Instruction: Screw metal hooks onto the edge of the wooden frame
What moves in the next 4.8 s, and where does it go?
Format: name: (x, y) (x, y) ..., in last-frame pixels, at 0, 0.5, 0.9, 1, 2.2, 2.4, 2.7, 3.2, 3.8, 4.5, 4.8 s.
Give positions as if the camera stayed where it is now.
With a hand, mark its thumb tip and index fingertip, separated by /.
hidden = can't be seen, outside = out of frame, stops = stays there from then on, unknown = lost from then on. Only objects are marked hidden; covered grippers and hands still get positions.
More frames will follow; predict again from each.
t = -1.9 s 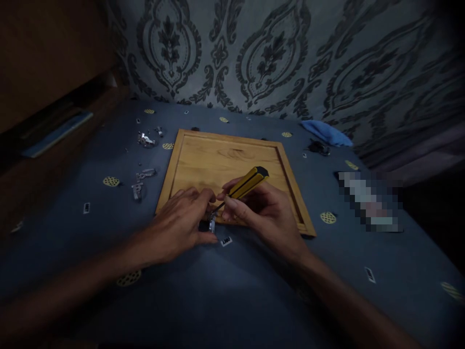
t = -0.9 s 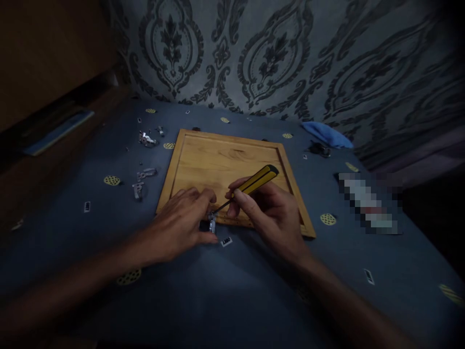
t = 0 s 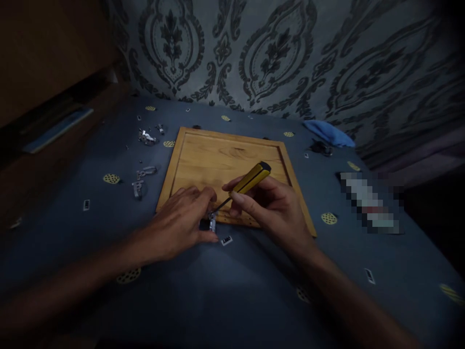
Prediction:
yellow and black screwdriver: (243, 186) (245, 189) (249, 187) (248, 187) (246, 184) (246, 181) (254, 182) (247, 187) (248, 188) (248, 188) (257, 182)
right hand: (226, 194)/(228, 188) (224, 198)/(228, 192) (225, 192)/(237, 194) (223, 193)/(237, 194) (230, 186)/(234, 185) (233, 181)/(236, 179) (239, 183)/(237, 178) (227, 192)/(233, 189) (228, 192)/(235, 194) (231, 191)/(237, 194) (239, 184)/(244, 187)

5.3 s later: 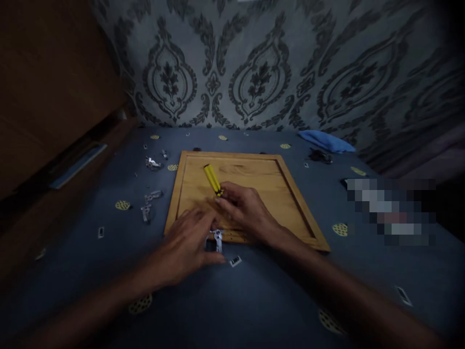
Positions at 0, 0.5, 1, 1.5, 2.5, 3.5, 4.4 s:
yellow and black screwdriver: (217, 189) (206, 198) (206, 198) (206, 198) (206, 198) (202, 199) (215, 200)
left hand: (222, 258)/(216, 233) (223, 256)/(215, 231) (222, 257)/(217, 229) (222, 256)/(218, 229) (222, 256)/(215, 229) (193, 200)/(193, 202) (226, 192)/(232, 174)
right hand: (215, 198)/(215, 202) (226, 213)/(220, 215) (230, 255)/(214, 238) (229, 252)/(211, 237) (232, 248)/(213, 237) stops

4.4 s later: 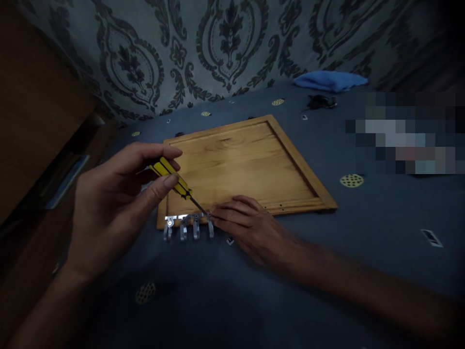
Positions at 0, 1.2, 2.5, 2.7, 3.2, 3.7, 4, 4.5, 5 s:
yellow and black screwdriver: (179, 186) (189, 188) (197, 187) (199, 186) (186, 180) (192, 186) stops
left hand: (182, 175)/(181, 153) (205, 188)/(203, 168) (212, 189)/(211, 165) (205, 189)/(214, 158) (196, 187)/(200, 147) (199, 192)/(209, 152) (199, 193)/(210, 156) (200, 188)/(210, 157) (203, 192)/(211, 159)

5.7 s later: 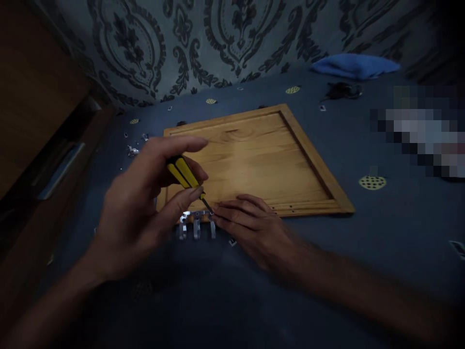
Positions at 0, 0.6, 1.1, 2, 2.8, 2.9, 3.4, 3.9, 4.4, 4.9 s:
yellow and black screwdriver: (190, 182) (199, 187) (200, 189) (201, 191) (192, 184) (196, 186) (200, 189) (154, 162) (197, 188) (198, 189)
left hand: (199, 186)/(219, 137) (211, 196)/(221, 161) unknown

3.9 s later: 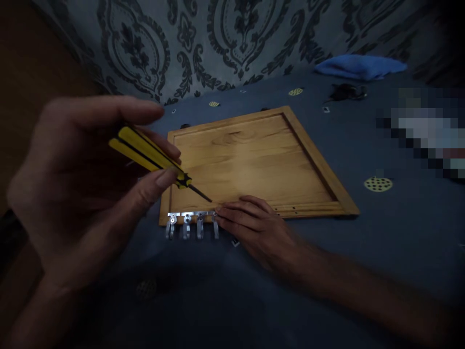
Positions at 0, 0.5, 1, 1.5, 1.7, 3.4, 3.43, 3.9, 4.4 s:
yellow and black screwdriver: (161, 165) (201, 189) (201, 190) (203, 191) (203, 191) (205, 191) (206, 191) (205, 192) hidden
left hand: (186, 173)/(173, 116) (206, 195)/(219, 169) (208, 195)/(219, 170) unknown

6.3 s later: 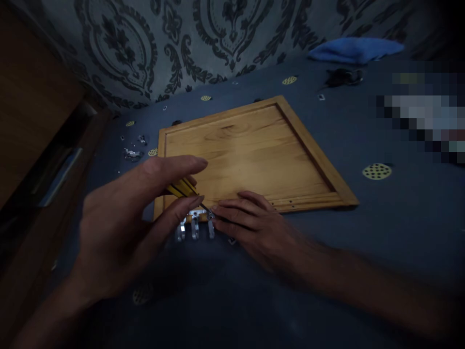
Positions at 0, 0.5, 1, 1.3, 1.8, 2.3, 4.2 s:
yellow and black screwdriver: hidden (192, 190) (180, 186) (171, 184) (176, 179) (175, 187) hidden

